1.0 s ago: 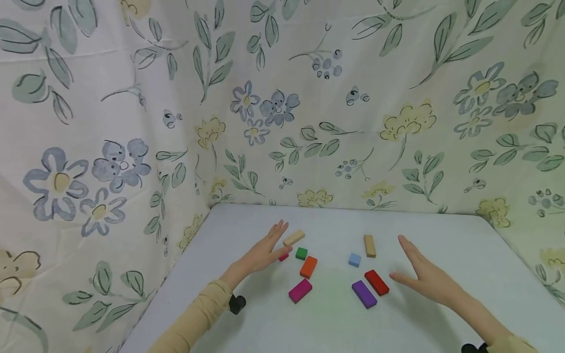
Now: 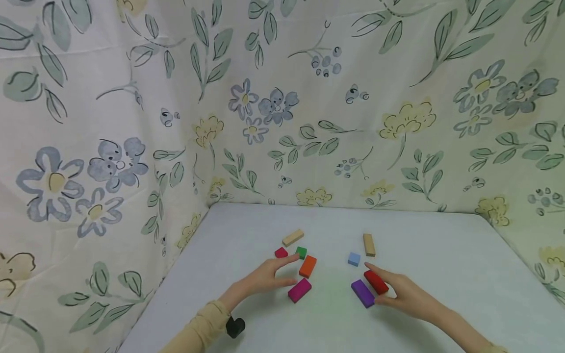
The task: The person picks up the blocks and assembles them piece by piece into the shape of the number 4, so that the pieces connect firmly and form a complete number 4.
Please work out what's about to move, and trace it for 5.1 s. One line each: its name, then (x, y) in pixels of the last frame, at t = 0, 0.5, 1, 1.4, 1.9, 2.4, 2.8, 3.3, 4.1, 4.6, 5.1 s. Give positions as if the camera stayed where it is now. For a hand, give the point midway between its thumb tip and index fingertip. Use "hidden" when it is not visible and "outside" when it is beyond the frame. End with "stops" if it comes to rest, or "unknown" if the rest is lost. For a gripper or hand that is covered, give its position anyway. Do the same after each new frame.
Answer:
magenta rectangular block: (299, 290) (299, 290) (300, 290) (300, 290) (300, 291) (301, 296) (302, 296) (314, 291) (329, 283) (333, 282) (334, 281)
left hand: (298, 270) (298, 288) (298, 291) (298, 292) (299, 292) (298, 295) (299, 296) (311, 292) (328, 284) (332, 283) (333, 282)
right hand: (370, 284) (364, 294) (365, 297) (364, 297) (365, 297) (365, 298) (364, 299) (364, 297) (363, 296) (360, 292) (355, 293)

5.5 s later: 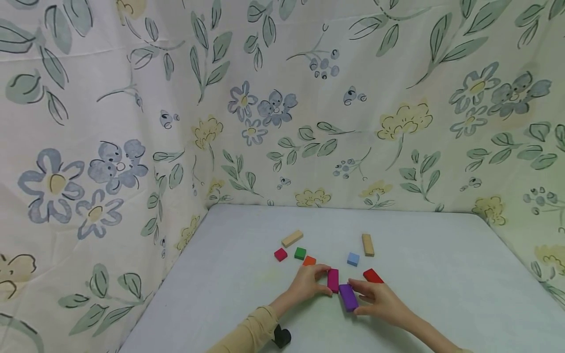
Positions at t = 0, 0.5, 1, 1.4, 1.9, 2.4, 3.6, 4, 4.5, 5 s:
purple rectangular block: (349, 297) (343, 301) (341, 304) (340, 304) (336, 304) stops
left hand: (333, 283) (333, 284) (334, 282) (336, 287) (337, 289) (337, 290) (339, 296) stops
right hand: (350, 299) (344, 303) (342, 305) (340, 305) (336, 306) (335, 307) (338, 304) (337, 300) (340, 287) (346, 273)

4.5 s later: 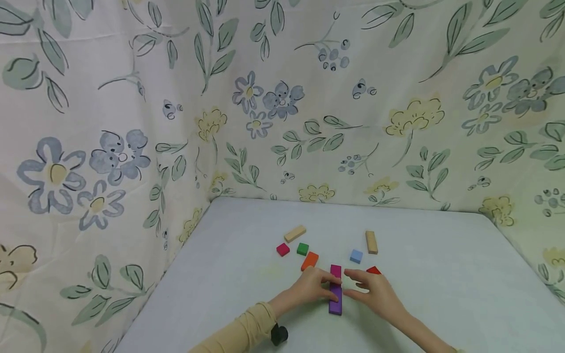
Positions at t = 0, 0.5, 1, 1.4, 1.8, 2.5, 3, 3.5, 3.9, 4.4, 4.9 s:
small light blue square block: (356, 256) (356, 256) (356, 256) (356, 256) (356, 256) (356, 256) (357, 257) (356, 256) (356, 254) (351, 246) (344, 245)
right hand: (344, 285) (350, 271) (361, 256) (366, 249) (366, 252) (365, 257) (362, 257) (360, 259) (361, 255) (356, 248) (347, 246)

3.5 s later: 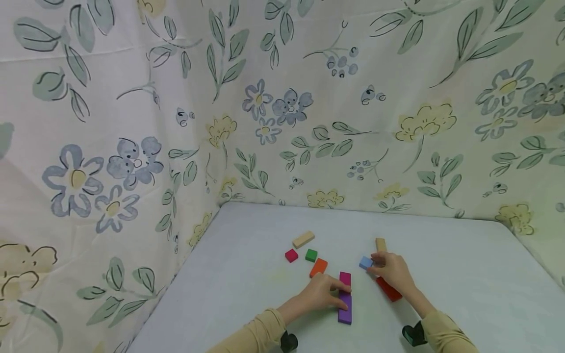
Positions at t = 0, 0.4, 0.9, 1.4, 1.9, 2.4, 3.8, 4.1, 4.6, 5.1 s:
small light blue square block: (365, 263) (366, 261) (361, 253) (353, 252) (347, 250) (344, 252) (346, 266) stops
right hand: (370, 266) (371, 261) (365, 254) (357, 253) (351, 251) (348, 252) (349, 266) stops

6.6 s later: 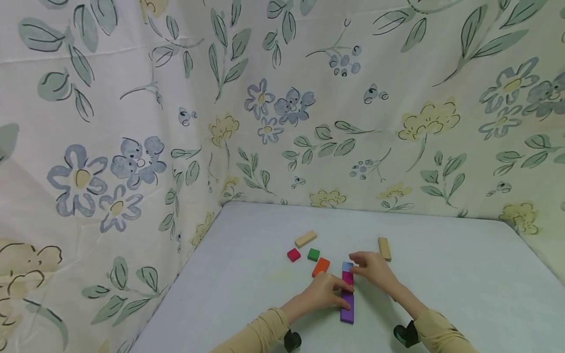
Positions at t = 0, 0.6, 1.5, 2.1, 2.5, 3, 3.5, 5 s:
right hand: (350, 265) (352, 263) (365, 269) (380, 274) (392, 277) (400, 283) (399, 288) (397, 294)

